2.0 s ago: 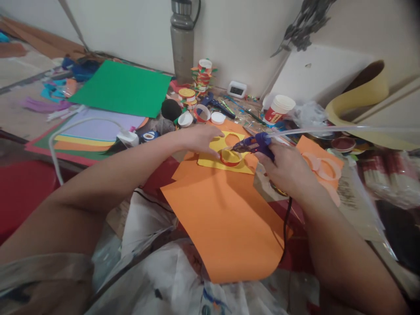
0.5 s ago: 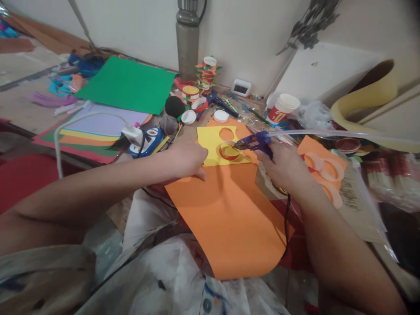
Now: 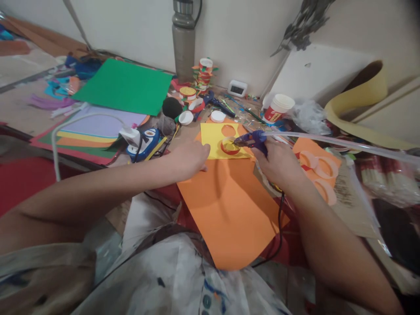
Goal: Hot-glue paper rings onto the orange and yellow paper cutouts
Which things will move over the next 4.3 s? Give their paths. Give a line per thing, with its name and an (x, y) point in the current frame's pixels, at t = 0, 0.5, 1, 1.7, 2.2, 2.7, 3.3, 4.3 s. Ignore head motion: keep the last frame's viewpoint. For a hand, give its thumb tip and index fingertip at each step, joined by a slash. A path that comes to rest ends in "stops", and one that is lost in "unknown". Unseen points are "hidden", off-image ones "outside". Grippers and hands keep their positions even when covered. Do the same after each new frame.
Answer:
blue hot glue gun: (253, 140) (254, 139) (263, 136) (260, 144) (261, 141) (267, 139) (263, 141) (265, 143)
yellow paper with cutouts: (222, 142) (225, 138) (232, 138) (221, 159) (233, 162) (236, 164) stops
red and yellow paper ring: (230, 146) (233, 144) (236, 144) (231, 154) (238, 151) (241, 149) stops
large orange paper sheet: (230, 207) (227, 194) (227, 190) stops
left hand: (202, 166)/(199, 154) (206, 152)/(210, 131) (220, 150)/(215, 153) (225, 139)/(231, 140) (221, 146)/(221, 138) (239, 161)/(249, 137) (240, 156)/(246, 137) (241, 157)/(249, 136)
right hand: (254, 148)/(255, 148) (255, 146)/(253, 147) (261, 145)/(261, 149) (261, 152)/(260, 154) (261, 149)/(262, 151) (268, 149)/(268, 150) (262, 150)/(264, 150) (265, 153)/(271, 154)

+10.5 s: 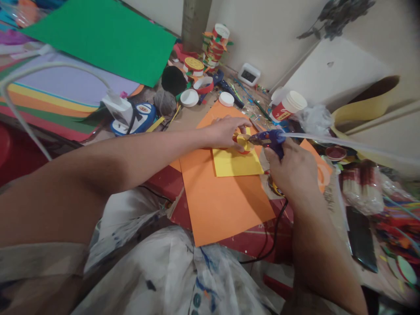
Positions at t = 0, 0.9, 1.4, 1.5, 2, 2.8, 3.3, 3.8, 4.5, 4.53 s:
blue hot glue gun: (270, 139) (265, 137) (271, 135) (271, 135) (261, 137) (259, 137) (265, 139) stops
yellow paper with cutouts: (237, 158) (236, 159) (230, 151) (229, 150) (227, 154) (228, 153) (231, 154) (236, 155) stops
left hand: (242, 151)/(251, 129) (240, 151)/(250, 130) (231, 148)/(253, 120) (233, 149)/(247, 120) (237, 146)/(242, 125) (236, 146)/(241, 125) (236, 149)/(241, 127) (233, 153)/(239, 129) (229, 135)/(225, 128) (228, 135)/(225, 129)
right hand: (268, 149)/(268, 146) (262, 147)/(262, 152) (267, 145)/(265, 142) (267, 145)/(264, 141) (259, 144)/(255, 142) (258, 144)/(257, 141) (263, 147)/(265, 148) (265, 147)/(267, 147) (265, 146)/(264, 146) (264, 146)/(264, 146)

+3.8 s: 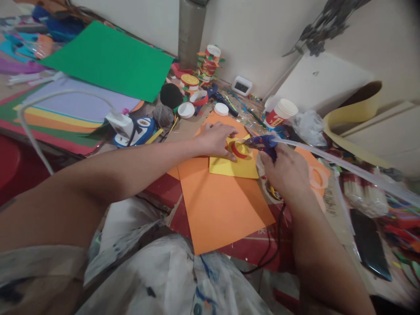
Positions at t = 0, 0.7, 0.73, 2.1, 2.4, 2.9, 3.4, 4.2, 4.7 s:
blue hot glue gun: (263, 143) (262, 143) (262, 143) (260, 141) (266, 138) (270, 135) (273, 135) (258, 149) (261, 142)
yellow paper with cutouts: (234, 161) (236, 163) (236, 163) hidden (248, 148) (252, 140) (251, 137) (249, 133) (254, 123)
red and yellow paper ring: (240, 151) (240, 152) (239, 152) hidden (243, 134) (243, 130) (244, 127) (234, 138) (238, 129)
left hand: (231, 159)/(236, 136) (226, 142)/(222, 136) (225, 143)/(222, 137) unknown
right hand: (261, 152)/(264, 153) (260, 152)/(260, 152) (259, 152)/(260, 151) (256, 149)/(256, 144) (261, 149)/(262, 144) (264, 148)/(267, 143) (265, 148)/(272, 142) (257, 157)/(259, 148) (260, 152)/(262, 142)

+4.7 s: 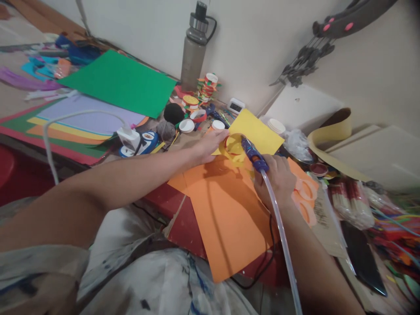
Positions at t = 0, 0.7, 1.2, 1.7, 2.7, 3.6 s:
blue hot glue gun: (255, 157) (244, 156) (245, 159) (255, 157) stops
yellow paper with cutouts: (248, 139) (244, 135) (239, 130) (237, 135) (237, 129) (238, 134)
left hand: (231, 131)/(235, 137) (227, 127)/(241, 131) (224, 124)/(238, 124) (226, 127)/(239, 130) (226, 127)/(239, 128) (229, 130)/(243, 135)
right hand: (254, 166)/(256, 156) (250, 167)/(247, 157) (248, 167)/(247, 159) (251, 167)/(253, 158) stops

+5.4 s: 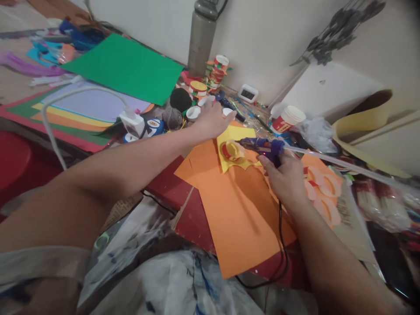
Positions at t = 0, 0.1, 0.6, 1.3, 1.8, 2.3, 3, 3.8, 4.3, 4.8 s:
blue hot glue gun: (265, 147) (264, 148) (265, 150) (263, 150) (263, 152) (269, 153) (269, 153) (261, 156) stops
yellow paper with cutouts: (238, 146) (238, 146) (237, 154) (239, 155) (240, 157) (237, 158) (236, 158) (238, 157) (237, 157) (231, 149)
red and yellow paper ring: (232, 151) (232, 151) (232, 153) (232, 154) (232, 157) (234, 159) (233, 158) (235, 156) (234, 154) (229, 155)
left hand: (239, 114)/(229, 112) (242, 123)/(238, 117) (239, 151)/(254, 135) (236, 158)/(256, 135) (239, 162)/(249, 132) (243, 163)/(251, 131) (232, 164)/(260, 135) (236, 165)/(259, 134) (235, 162)/(255, 132) (236, 125)/(233, 129)
right hand: (259, 156)/(262, 153) (258, 156)/(261, 153) (257, 158)/(261, 156) (258, 159)/(260, 158) (258, 160)/(259, 161) (265, 161)/(267, 163) (265, 162)/(268, 167) (257, 164)/(257, 164) (261, 162)/(263, 168) (258, 162)/(263, 169)

